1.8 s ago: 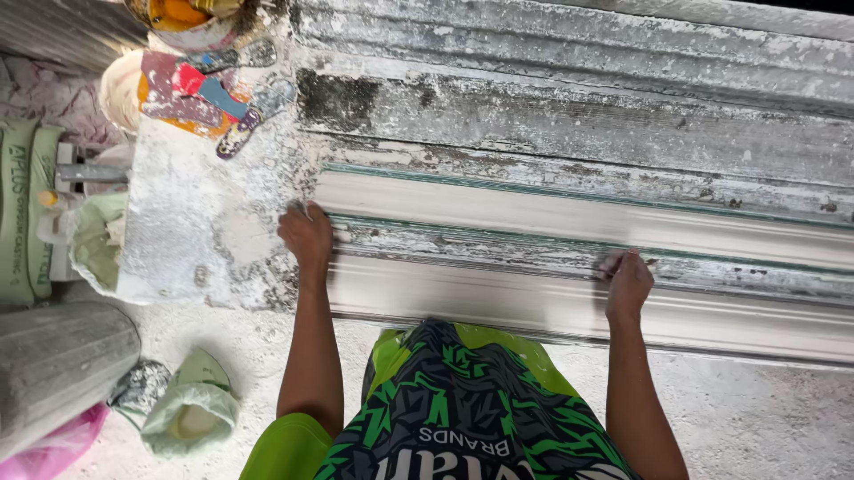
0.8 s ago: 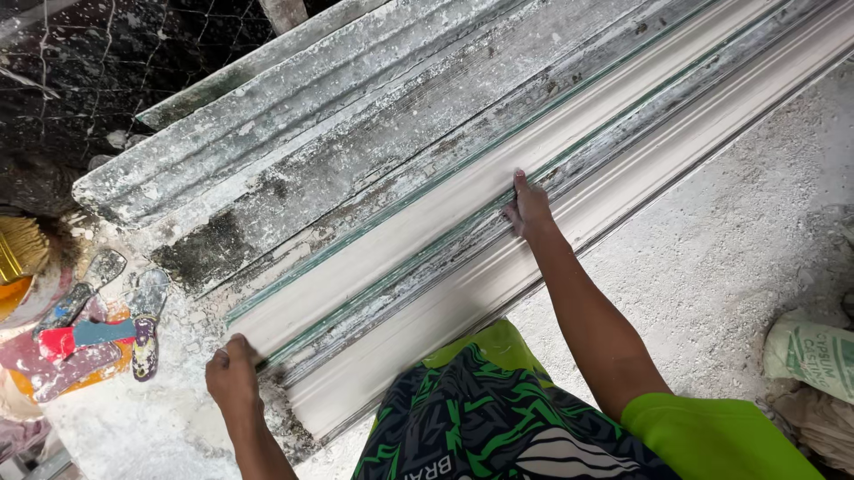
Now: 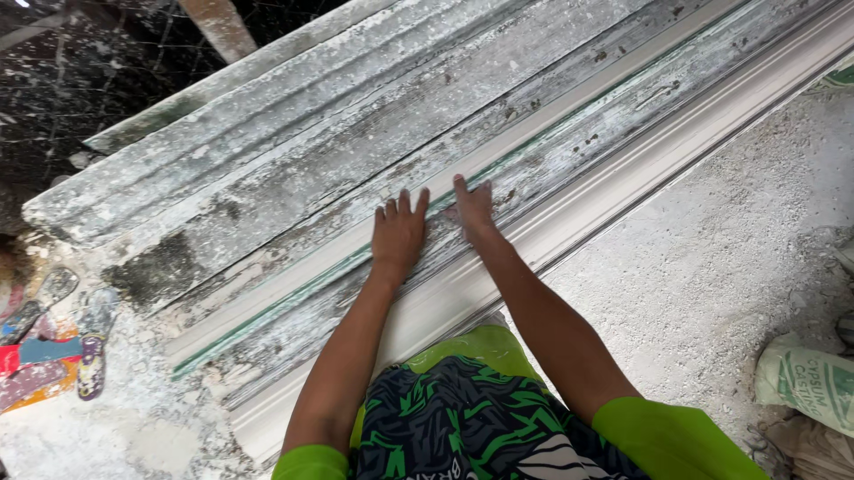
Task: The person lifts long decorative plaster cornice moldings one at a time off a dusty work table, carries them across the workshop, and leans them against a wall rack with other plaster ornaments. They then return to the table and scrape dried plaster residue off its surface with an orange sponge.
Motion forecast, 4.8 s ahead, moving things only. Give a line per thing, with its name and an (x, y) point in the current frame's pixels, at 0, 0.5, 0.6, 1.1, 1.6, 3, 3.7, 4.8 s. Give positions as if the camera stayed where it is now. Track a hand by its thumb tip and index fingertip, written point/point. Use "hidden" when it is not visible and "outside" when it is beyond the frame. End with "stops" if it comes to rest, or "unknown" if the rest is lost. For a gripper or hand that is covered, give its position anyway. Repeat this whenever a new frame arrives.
long green-edged cornice mold: (460, 187) (455, 185) (461, 183) (481, 203) (483, 212) (442, 182) (450, 165) (450, 165)
long gray speckled cornice mold: (534, 240) (534, 240) (534, 240) (534, 240) (534, 240) (534, 240) (489, 254) (501, 239)
left hand: (423, 224)/(423, 185) (408, 220)/(408, 185) (411, 220)/(406, 188) (393, 257)/(407, 225) (394, 257)/(395, 234) (380, 219)/(360, 198) (241, 428)/(222, 434) (218, 422)/(171, 439)
right hand: (453, 167)/(488, 175) (554, 141)/(535, 131) (618, 84)/(595, 99) (633, 84)/(637, 93) (622, 88)/(639, 84) (532, 170)/(533, 152) (521, 265)/(544, 245) (524, 244)/(531, 258)

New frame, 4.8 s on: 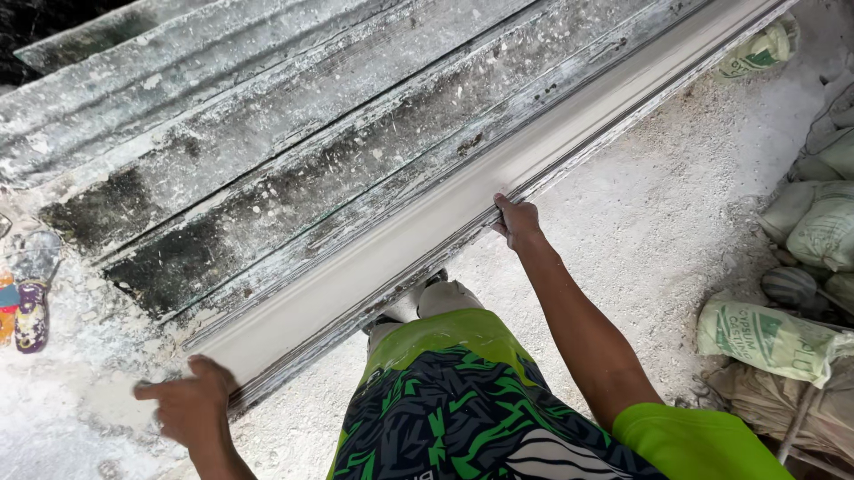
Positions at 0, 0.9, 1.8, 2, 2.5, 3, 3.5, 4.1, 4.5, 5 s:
long gray speckled cornice mold: (467, 200) (484, 174) (485, 226) (483, 237) (482, 209) (466, 187) (449, 188) (446, 189) (448, 207) (448, 207)
long gray plaster-stained cornice mold: (347, 87) (347, 87) (347, 87) (347, 87) (347, 87) (347, 87) (347, 87) (347, 87) (370, 111) (395, 143)
left hand: (184, 378)/(131, 396) (421, 220)/(437, 190) (385, 322)/(396, 284) (386, 327)/(395, 288) (393, 267)/(390, 260) (372, 223)/(358, 201) (370, 220)/(352, 197) (370, 200)/(353, 195) (290, 109)/(269, 90) (315, 108)/(289, 106)
right hand: (492, 188)/(499, 202) (640, 93)/(620, 95) (633, 104)/(638, 110) (639, 110)/(651, 116) (637, 61)/(643, 43) (549, 86)/(555, 76) (522, 78)/(527, 78) (445, 65)/(443, 63) (392, 50)/(391, 39) (385, 60)/(399, 41)

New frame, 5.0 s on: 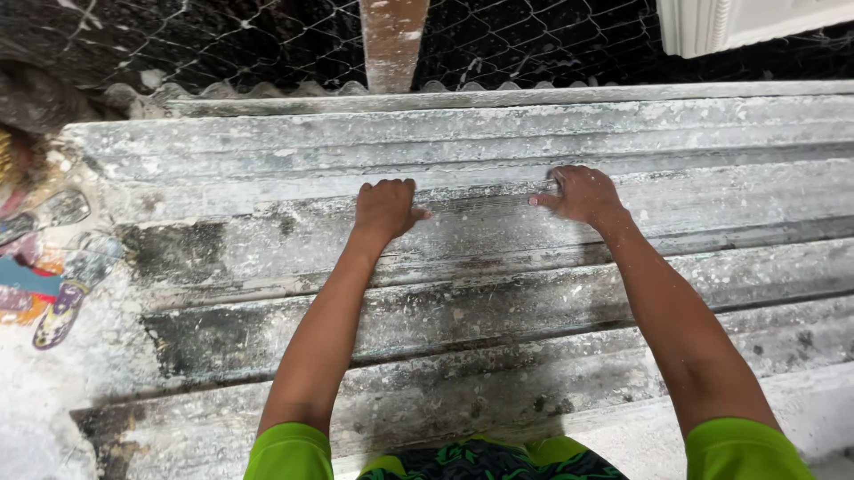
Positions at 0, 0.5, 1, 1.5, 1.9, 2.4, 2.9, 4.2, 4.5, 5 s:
long gray plaster-stained cornice mold: (487, 227) (501, 211) (540, 222) (601, 231) (645, 198) (656, 160) (645, 160) stops
long white plaster cornice molding: hidden hidden (652, 204) (652, 204) (652, 204) (652, 204) (652, 204) (612, 213) (611, 221) (630, 218)
left hand: (429, 216)/(407, 197) (426, 207)/(404, 191) (473, 235)/(468, 219) (449, 264)/(450, 252) (418, 221)/(418, 226) (443, 155)/(433, 154) (469, 153)/(452, 148) (428, 206)/(361, 230) (408, 231)/(353, 252) (417, 227)/(357, 249)
right hand: (526, 202)/(551, 180) (525, 197)/(560, 187) (541, 235)/(554, 215) (815, 197)/(831, 213) outside (843, 128)/outside (818, 119)/(807, 133) (749, 180)/(816, 184) (766, 195)/(803, 208) (803, 198)/(829, 194)

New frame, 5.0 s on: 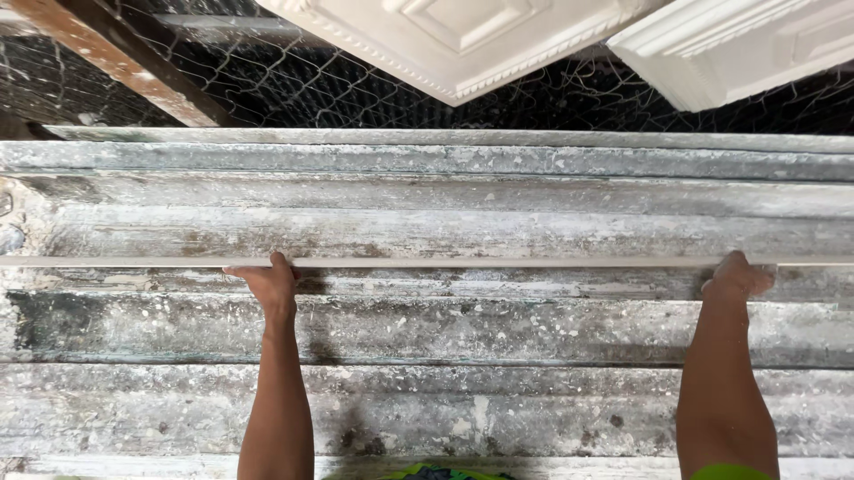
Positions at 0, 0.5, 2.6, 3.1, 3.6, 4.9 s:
long white plaster cornice molding: (487, 263) (503, 272) (167, 372) outside outside (701, 468)
left hand: (276, 253)/(222, 268) (245, 260)/(187, 270) unknown
right hand: (715, 263)/(746, 261) (743, 303)/(778, 275) outside outside outside outside

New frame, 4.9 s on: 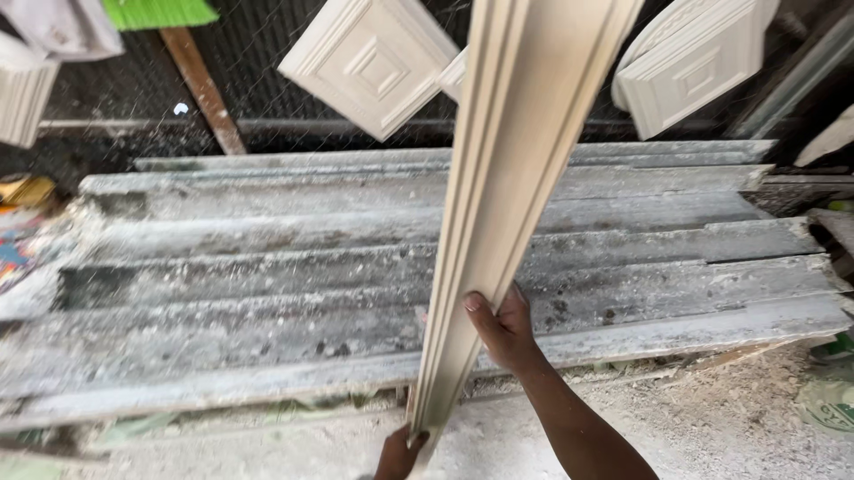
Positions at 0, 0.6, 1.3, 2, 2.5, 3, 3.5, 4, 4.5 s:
long white plaster cornice molding: (496, 200) (684, 369) hidden hidden hidden hidden hidden hidden hidden
left hand: (430, 427)/(426, 417) (465, 474)/(461, 473) outside outside unknown
right hand: (472, 298)/(469, 293) (637, 354)/(671, 327) unknown

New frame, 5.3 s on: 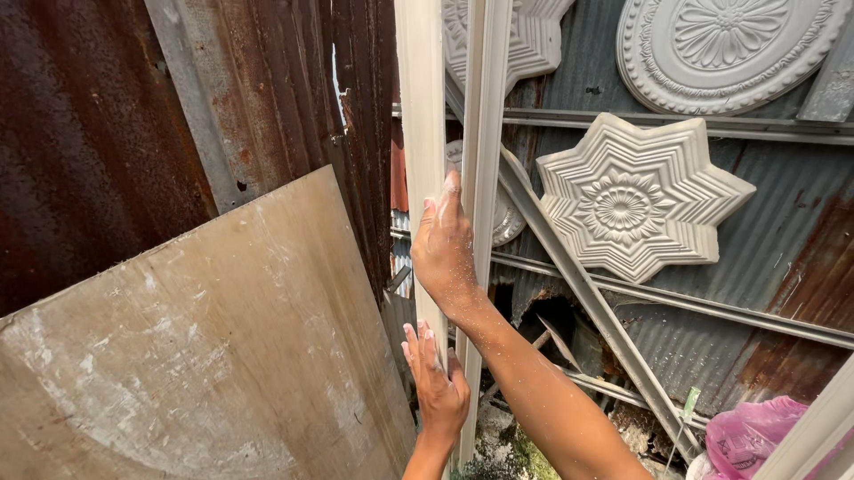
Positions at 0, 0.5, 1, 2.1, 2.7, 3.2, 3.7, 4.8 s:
long white plaster cornice molding: (426, 180) (427, 182) (400, 186) (413, 178) (427, 184) (495, 279) (597, 423) hidden
left hand: (452, 362)/(431, 335) (436, 282)/(420, 256) (409, 156)/(394, 120) (422, 101)/(409, 60) (434, 112)/(420, 76) unknown
right hand: (429, 199)/(452, 160) (439, 201)/(449, 161) (408, 341)/(425, 298) (395, 299)/(418, 263) (410, 312)/(434, 280) outside/(512, 478) outside unknown

